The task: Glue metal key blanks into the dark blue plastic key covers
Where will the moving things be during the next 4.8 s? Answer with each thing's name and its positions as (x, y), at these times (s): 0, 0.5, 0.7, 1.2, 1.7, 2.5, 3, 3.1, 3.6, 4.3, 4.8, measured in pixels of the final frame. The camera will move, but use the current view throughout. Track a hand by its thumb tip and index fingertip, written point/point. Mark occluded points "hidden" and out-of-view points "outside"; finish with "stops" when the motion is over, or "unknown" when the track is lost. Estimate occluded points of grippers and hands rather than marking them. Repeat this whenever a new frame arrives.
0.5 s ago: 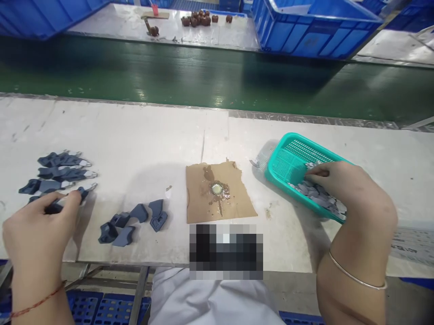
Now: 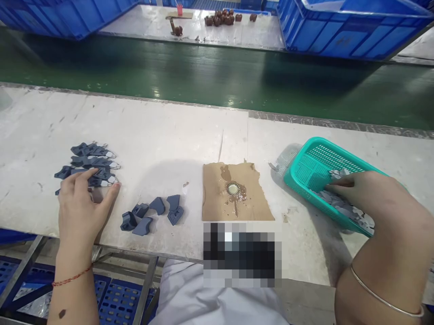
dark blue plastic key cover: (157, 206) (157, 206) (160, 204) (158, 199) (208, 213) (217, 207) (220, 208) (220, 208) (217, 210) (215, 210) (168, 202)
light grey key blank: hidden hidden hidden (238, 187) (230, 189) (244, 185) (233, 198) (232, 198) (225, 202) (201, 197) (179, 192)
left hand: (118, 183)/(98, 171) (152, 211)/(153, 197) (158, 210)/(160, 196) (160, 204)/(159, 195) (211, 217)/(210, 205) (222, 211)/(224, 201) (224, 212)/(229, 201) (224, 212)/(228, 202) (220, 214)/(225, 200) (221, 212)/(223, 202) (174, 205)/(159, 183)
right hand: (328, 191)/(332, 193) (312, 161)/(314, 156) (265, 177)/(260, 174) (239, 185)/(238, 188) (234, 190)/(233, 192) (242, 183)/(243, 189) (229, 193)/(236, 205) (229, 193)/(236, 206) (224, 200)/(226, 210) (223, 204)/(221, 209) (307, 171)/(304, 178)

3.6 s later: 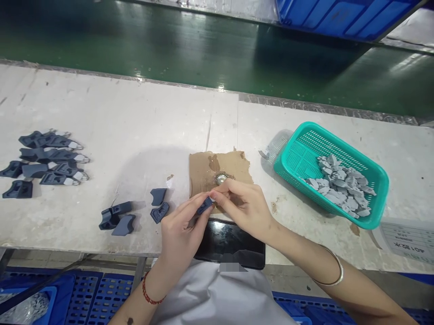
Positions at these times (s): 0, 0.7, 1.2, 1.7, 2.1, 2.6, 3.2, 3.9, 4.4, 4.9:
dark blue plastic key cover: (204, 206) (202, 206) (139, 204) (60, 184) stops
dark blue plastic key cover: (122, 209) (122, 209) (122, 209) (122, 209) (122, 209) (106, 211) (199, 204) (205, 197) (209, 199) (209, 199)
light grey key blank: (212, 198) (194, 196) (169, 193) (74, 176) stops
light grey key blank: hidden hidden hidden hidden (344, 160) (248, 172) (221, 179) (231, 176) (221, 191) (216, 194)
left hand: (208, 208)/(213, 194) (209, 207)/(211, 195) (152, 204)/(133, 180) (77, 187)/(62, 170) (115, 211)/(116, 194) (129, 211)/(126, 199) (195, 197)/(209, 190) (211, 200)/(217, 193) (213, 202)/(219, 194) (213, 203)/(219, 198)
right hand: (211, 194)/(214, 204) (211, 199)/(209, 203) (299, 159)/(295, 166) (308, 177)/(312, 181) (335, 147)/(323, 153) (246, 162)/(236, 171) (222, 176)/(228, 186) (230, 169)/(238, 182) (219, 182)/(228, 194) (214, 188)/(224, 202)

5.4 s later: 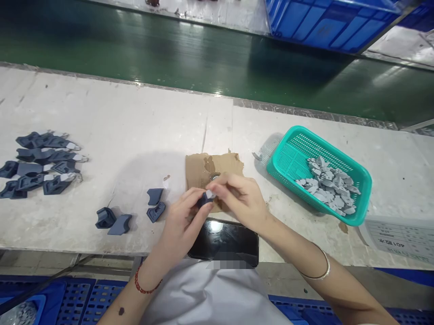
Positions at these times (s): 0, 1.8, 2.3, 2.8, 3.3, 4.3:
dark blue plastic key cover: (204, 200) (76, 192) stops
dark blue plastic key cover: (105, 218) hidden hidden hidden (200, 201) (204, 202)
light grey key blank: (210, 194) (89, 182) stops
light grey key blank: hidden hidden (307, 159) (264, 169) (226, 177) (219, 185)
right hand: (210, 188)/(210, 191) (301, 181)/(300, 182) (306, 159)/(300, 146) (259, 163)/(259, 166) (221, 177)/(227, 182) (219, 179)/(224, 186)

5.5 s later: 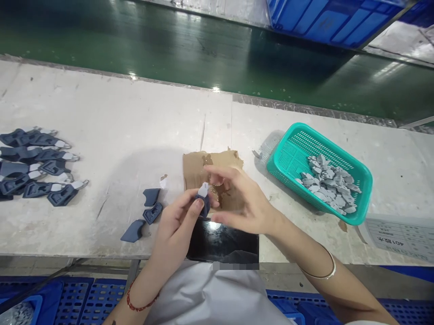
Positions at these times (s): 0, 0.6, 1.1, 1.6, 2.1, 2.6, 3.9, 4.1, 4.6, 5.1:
dark blue plastic key cover: (201, 204) (225, 227) (115, 216) (50, 210) (43, 199) stops
dark blue plastic key cover: (133, 231) (133, 231) (133, 231) (133, 231) (133, 231) (133, 229) (197, 204) (200, 201) (202, 201) (203, 201)
light grey key blank: (203, 190) (229, 210) (118, 206) (60, 204) (61, 193) (69, 191) stops
light grey key blank: hidden hidden hidden hidden (278, 164) (223, 176) (229, 177) (220, 188) (211, 191) (211, 194)
left hand: (205, 197)/(217, 197) (223, 213)/(231, 222) unknown
right hand: (205, 217)/(200, 180) (207, 233)/(202, 202) (305, 165)/(303, 164) (310, 169)/(307, 169) (275, 156)/(279, 161) (223, 173)/(229, 182) (230, 170)/(234, 178) (219, 184)/(223, 192) (207, 191)/(210, 199) (207, 193)/(203, 193)

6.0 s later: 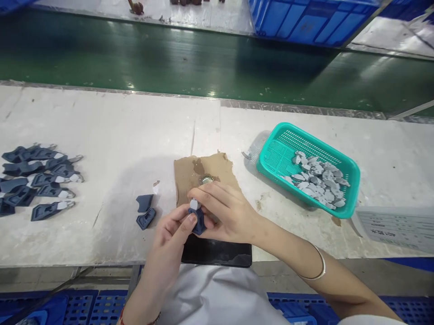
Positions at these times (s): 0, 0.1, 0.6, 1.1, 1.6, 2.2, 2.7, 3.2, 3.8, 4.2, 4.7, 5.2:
dark blue plastic key cover: (197, 221) (199, 220) (143, 231) (47, 215) (65, 208) stops
dark blue plastic key cover: (144, 202) (144, 202) (144, 202) (144, 202) (144, 202) (137, 192) (174, 203) (190, 203) (183, 206) (191, 207) stops
light grey key blank: (194, 205) (194, 205) (134, 210) (80, 214) (81, 208) (83, 201) stops
light grey key blank: hidden hidden hidden hidden (253, 159) (205, 179) (210, 179) (213, 179) (211, 183) (203, 199) (202, 200) (197, 202)
left hand: (199, 212)/(208, 217) (200, 213)/(207, 217) (167, 211)/(147, 247) (80, 209)/(71, 226) (126, 198)/(121, 189) (145, 196)/(141, 188) (182, 204)/(182, 195) (190, 206)/(198, 202) (189, 205)/(185, 196) (195, 208)/(195, 203) (192, 207)/(202, 210) (194, 207)/(202, 209)
right hand: (192, 223)/(186, 200) (191, 221)/(185, 199) (293, 167)/(295, 169) (294, 177)/(298, 177) (254, 149)/(253, 159) (206, 176)/(212, 183) (209, 174)/(215, 183) (211, 172)/(218, 181) (211, 171)/(212, 182) (206, 188)/(203, 198) (201, 192)/(202, 201) (195, 195)/(202, 208)

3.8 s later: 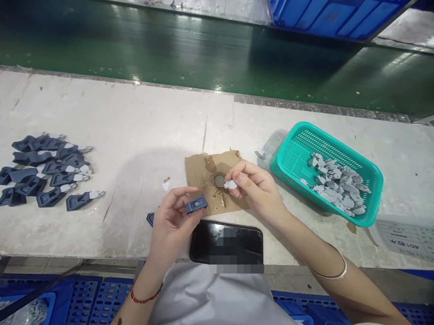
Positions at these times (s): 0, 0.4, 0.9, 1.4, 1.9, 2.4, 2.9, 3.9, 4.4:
dark blue plastic key cover: (196, 205) (204, 207) (204, 208) (203, 208) (202, 206) (215, 216) (107, 201) (100, 203) (100, 203)
dark blue plastic key cover: (151, 218) (151, 218) (151, 218) (151, 218) (151, 218) (151, 218) (151, 218) (155, 203) (197, 205)
light grey key blank: (231, 184) (224, 201) (220, 201) (214, 203) (212, 198) (215, 199) (116, 191) (112, 193) (112, 193)
light grey key blank: hidden hidden hidden hidden hidden hidden hidden (306, 158) (229, 179)
left hand: (202, 205)/(197, 195) (207, 208)/(207, 202) (205, 207)/(215, 210) (206, 206)/(214, 209) (206, 202)/(215, 200) (215, 201)/(228, 213) (115, 196)/(118, 193) (160, 212)/(154, 199) (203, 206)/(191, 205)
right hand: (230, 171)/(228, 182) (225, 190)/(220, 199) (217, 192)/(217, 201) (210, 195)/(216, 209) (211, 201)/(203, 195) (209, 218)/(205, 197) (305, 153)/(296, 150) (302, 159)/(303, 162) (229, 181)/(227, 181)

